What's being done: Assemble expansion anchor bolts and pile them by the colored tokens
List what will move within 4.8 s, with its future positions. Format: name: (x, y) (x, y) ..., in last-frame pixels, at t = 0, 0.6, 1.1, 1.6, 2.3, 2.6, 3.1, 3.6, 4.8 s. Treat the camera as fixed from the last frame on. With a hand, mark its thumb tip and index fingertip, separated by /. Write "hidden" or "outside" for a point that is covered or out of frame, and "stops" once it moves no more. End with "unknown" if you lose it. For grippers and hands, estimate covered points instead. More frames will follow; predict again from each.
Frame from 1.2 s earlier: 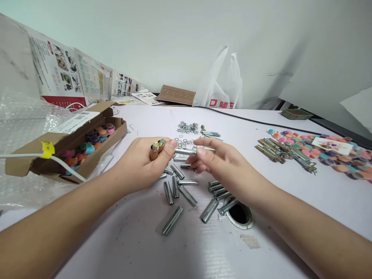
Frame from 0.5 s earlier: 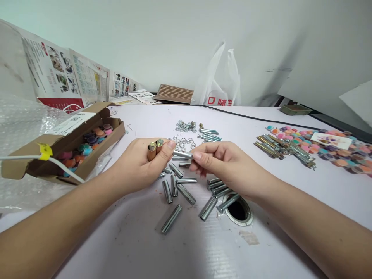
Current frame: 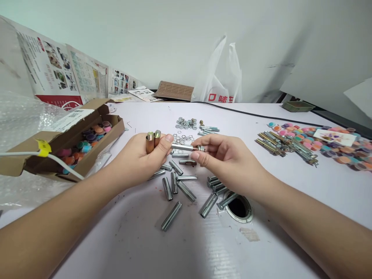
pair of gold anchor bolts: (153, 142) (152, 138) (150, 133) (153, 138) (150, 135) (150, 135) (149, 132) (149, 133) (141, 127)
gold threaded bolt: (183, 147) (182, 147) (178, 141) (181, 146) (181, 146) (180, 145) (178, 142) (180, 143) (175, 132)
silver expansion sleeve: (183, 147) (181, 147) (177, 141) (180, 146) (180, 146) (179, 145) (177, 142) (178, 143) (169, 134)
silver hex nut: (202, 149) (201, 148) (197, 142) (198, 144) (200, 149) (200, 146) (199, 143) (200, 144) (210, 138)
left hand: (173, 136)/(158, 160) (173, 135)/(160, 160) (172, 132)/(164, 154) (174, 135)/(164, 157) (174, 135)/(163, 157) (173, 134)/(160, 157) (170, 138)/(160, 151) (171, 135)/(162, 153) (162, 129)/(158, 142)
right hand: (187, 156)/(190, 151) (185, 150)/(188, 148) (185, 148)/(187, 141) (188, 145)/(189, 158) (192, 130)/(185, 152) (189, 147)/(189, 152) (194, 147)/(187, 143) (193, 150)/(190, 137) (206, 134)/(199, 136)

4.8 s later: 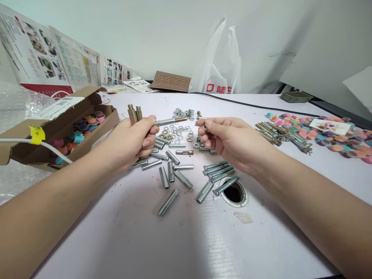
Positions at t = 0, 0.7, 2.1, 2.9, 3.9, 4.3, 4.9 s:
pair of gold anchor bolts: (135, 115) (142, 121) (103, 100) (110, 105) (90, 103) (91, 104) (116, 109)
gold threaded bolt: (171, 121) (176, 130) (146, 107) (149, 102) (136, 95) (138, 97) (157, 113)
silver expansion sleeve: (165, 122) (170, 130) (196, 123) (185, 160) hidden hidden (187, 157)
gold expansion sleeve: hidden hidden (135, 165) (135, 165) (136, 153) (138, 154) (181, 125)
left hand: (157, 118)/(153, 131) (164, 125)/(157, 138) (138, 114)/(126, 114) (140, 103)/(139, 117) (121, 93)/(121, 113) (120, 95)/(121, 114) (142, 109)/(131, 122)
right hand: (203, 122)/(195, 125) (190, 133)/(210, 151) (199, 131)/(200, 133) (186, 156)/(187, 158) (142, 160)/(153, 155) (146, 155)/(156, 154) (189, 128)/(205, 135)

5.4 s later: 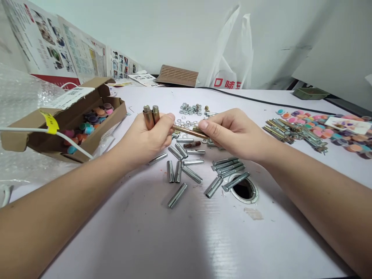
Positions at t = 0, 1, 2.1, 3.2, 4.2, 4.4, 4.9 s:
pair of gold anchor bolts: (151, 117) (163, 130) (167, 132) (177, 143) (174, 138) (168, 128) (157, 119)
gold threaded bolt: (187, 131) (191, 133) (193, 128) (197, 140) (198, 136) (196, 127) (190, 114)
silver hex nut: hidden hidden (219, 134) hidden hidden hidden (223, 79)
gold expansion sleeve: (202, 129) (193, 133) (193, 127) (197, 139) (198, 135) (197, 124) (188, 112)
left hand: (174, 118)/(162, 136) (189, 126)/(178, 147) (186, 128)/(175, 142) (187, 141)/(183, 147) (193, 135)/(179, 154) (193, 127)/(176, 153) (183, 112)/(184, 136)
right hand: (194, 122)/(224, 142) (194, 123)/(220, 145) (205, 132)/(195, 130) (199, 133)/(195, 127) (202, 124)/(192, 118) (204, 107)/(190, 105) (222, 67)/(212, 68)

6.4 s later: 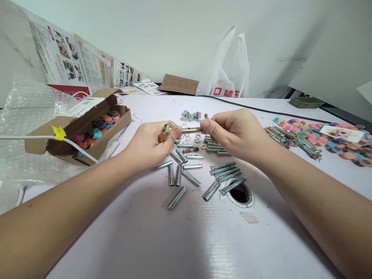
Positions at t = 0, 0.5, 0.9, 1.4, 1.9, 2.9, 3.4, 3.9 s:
pair of gold anchor bolts: (165, 133) (162, 129) (160, 124) (161, 130) (161, 130) (160, 129) (157, 126) (167, 133)
left hand: (182, 129)/(174, 145) (182, 125)/(168, 149) (183, 122)/(172, 146) (183, 126)/(168, 149) (182, 126)/(168, 150) (180, 125)/(167, 148) (178, 122)/(166, 143) (174, 133)/(173, 140)
right hand: (196, 125)/(212, 141) (197, 132)/(201, 132) (199, 126)/(201, 124) (199, 126)/(206, 144) (206, 118)/(209, 150) (222, 103)/(204, 127) (197, 127)/(198, 130) (200, 121)/(203, 145)

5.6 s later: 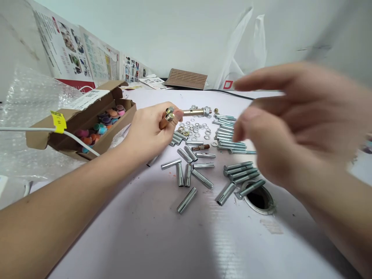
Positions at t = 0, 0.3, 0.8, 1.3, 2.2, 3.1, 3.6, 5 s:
pair of gold anchor bolts: (167, 118) (176, 128) (177, 132) (163, 119) (160, 130) (177, 135) (165, 121) (161, 110)
gold threaded bolt: (194, 112) (203, 125) (232, 103) hidden hidden hidden hidden hidden
silver hex nut: (208, 112) (217, 127) hidden hidden hidden hidden hidden hidden
gold expansion sleeve: (193, 112) (202, 125) (230, 103) hidden hidden hidden hidden hidden
left hand: (181, 111)/(179, 124) (190, 124)/(188, 129) (191, 128)/(194, 121) (172, 123)/(177, 130) (170, 132)/(170, 124) (194, 132)/(194, 128) (177, 136)/(174, 117) (171, 126)/(165, 122)
right hand: (235, 112)/(226, 94) (203, 134)/(198, 127) (238, 108)/(235, 118) unknown

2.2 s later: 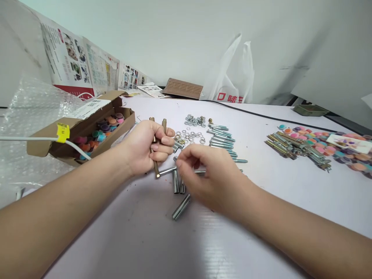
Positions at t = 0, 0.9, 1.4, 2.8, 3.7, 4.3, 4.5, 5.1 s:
pair of gold anchor bolts: (159, 139) (175, 144) (164, 132) (160, 120) (172, 125) (169, 129) (170, 128) (167, 126)
flat metal washer: hidden hidden hidden (182, 118) (176, 119) (170, 124) (169, 123) (168, 122)
left hand: (168, 142)/(168, 134) (190, 142)/(190, 139) (174, 146)/(172, 129) (169, 135)/(163, 132) (175, 135)/(174, 132) (169, 143)/(174, 134) (173, 144)/(175, 134) (170, 143)/(172, 130)
right hand: (182, 166)/(183, 172) (173, 151)/(176, 164) (191, 173)/(188, 179) (179, 123)/(192, 130) (179, 120)/(189, 129) (173, 124)/(195, 135) (172, 123)/(192, 134) (189, 139)/(191, 142)

